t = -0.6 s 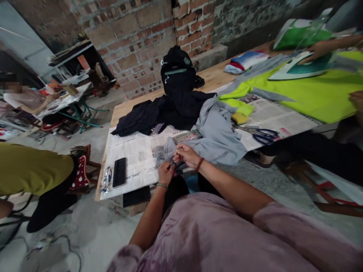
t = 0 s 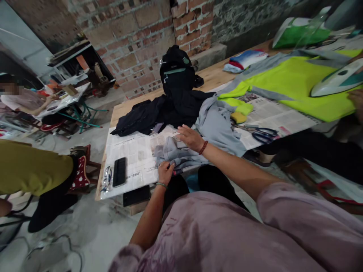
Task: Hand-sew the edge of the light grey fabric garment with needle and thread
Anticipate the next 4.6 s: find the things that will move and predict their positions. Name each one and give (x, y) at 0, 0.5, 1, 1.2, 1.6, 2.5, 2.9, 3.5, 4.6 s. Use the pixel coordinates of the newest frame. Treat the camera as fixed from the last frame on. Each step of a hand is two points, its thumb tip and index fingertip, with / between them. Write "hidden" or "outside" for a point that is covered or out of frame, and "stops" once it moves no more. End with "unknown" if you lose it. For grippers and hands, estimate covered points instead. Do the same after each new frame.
sewing needle with thread: (178, 130) (180, 128) (181, 168) (181, 171) (179, 168) (180, 168) (179, 167) (180, 158) (177, 167)
left hand: (173, 164)/(170, 170) (173, 164)/(170, 170) (169, 170)/(173, 163) (172, 168)/(173, 166) (173, 168)/(174, 166) (179, 173)/(176, 166) (174, 170)/(176, 167) (171, 165)/(169, 162) (173, 167)/(173, 164)
right hand: (180, 138)/(175, 139) (183, 131)/(178, 130) (183, 171)/(180, 173) (183, 173)/(180, 175) (181, 171)/(179, 173) (181, 170)/(178, 172) (180, 170)/(178, 173) (181, 160)/(178, 161) (179, 169)/(176, 170)

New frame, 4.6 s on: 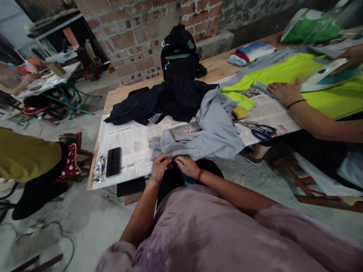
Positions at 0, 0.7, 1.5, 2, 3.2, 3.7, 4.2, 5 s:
sewing needle with thread: (174, 159) (175, 158) (173, 161) (180, 154) (187, 156) (171, 156) (171, 152) (172, 138)
right hand: (176, 161)/(173, 162) (176, 160)/(173, 161) (177, 165)/(175, 165) (183, 155)/(178, 153) (188, 156)/(187, 157) (171, 158)/(170, 158) (172, 152)/(172, 154) (175, 139)/(173, 139)

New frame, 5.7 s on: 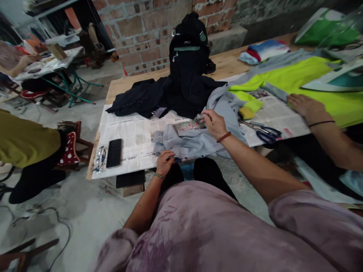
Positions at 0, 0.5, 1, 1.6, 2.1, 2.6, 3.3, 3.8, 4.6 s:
sewing needle with thread: (201, 113) (178, 148) (175, 148) (173, 147) (173, 150) (174, 149) (179, 143) (179, 154) (174, 154)
right hand: (203, 116)/(199, 115) (182, 149)/(177, 150) (179, 151)/(176, 153) (176, 151)/(172, 149) (173, 151)/(174, 153) (174, 150)/(175, 152) (180, 145)/(176, 144) (180, 158)/(176, 154) (176, 152)/(174, 154)

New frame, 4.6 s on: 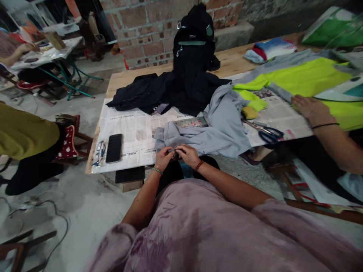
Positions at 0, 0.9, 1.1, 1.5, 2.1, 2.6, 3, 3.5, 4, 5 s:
sewing needle with thread: (175, 150) (171, 136) (177, 128) (211, 107) (202, 143) (202, 142) (209, 138) (195, 166) (223, 168) (185, 166)
right hand: (177, 149)/(175, 151) (172, 138)/(171, 138) (180, 127)/(180, 128) (215, 108)/(210, 107) (204, 144)/(199, 144) (205, 143)/(199, 143) (208, 141)/(208, 138) (197, 169)/(196, 171) (224, 168)/(222, 169) (185, 169)/(186, 171)

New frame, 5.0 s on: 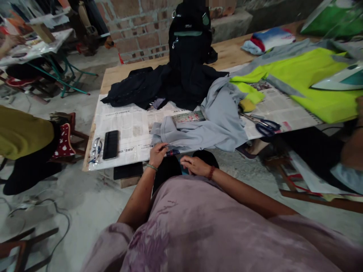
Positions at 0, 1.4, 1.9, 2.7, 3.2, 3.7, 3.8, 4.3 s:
sewing needle with thread: (181, 161) (174, 149) (172, 147) (180, 149) (168, 144) (174, 129) (174, 126) (195, 104)
right hand: (182, 163)/(183, 166) (174, 151)/(172, 153) (173, 149)/(172, 153) (181, 148)/(180, 150) (169, 145)/(169, 146) (173, 131)/(174, 132) (173, 126)/(174, 128) (197, 98)/(197, 101)

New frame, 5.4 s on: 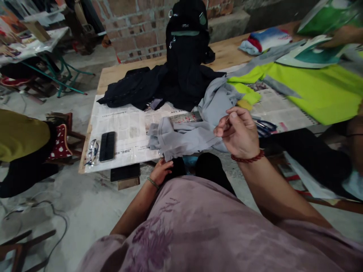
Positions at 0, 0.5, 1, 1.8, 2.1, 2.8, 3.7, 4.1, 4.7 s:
sewing needle with thread: (229, 115) (213, 138) (235, 129) (183, 157) (178, 157) (173, 156) (172, 153) (173, 153) (172, 157)
left hand: (172, 162)/(171, 159) (169, 157)/(168, 159) (168, 156)/(166, 159) (171, 159)/(166, 161) stops
right hand: (232, 113)/(229, 114) (214, 139)/(212, 137) (234, 129)/(235, 127) (186, 159)/(182, 160) (179, 159)/(178, 160) (177, 160)/(176, 161) (175, 154)/(172, 154) (174, 154)/(175, 156) (174, 158)/(174, 160)

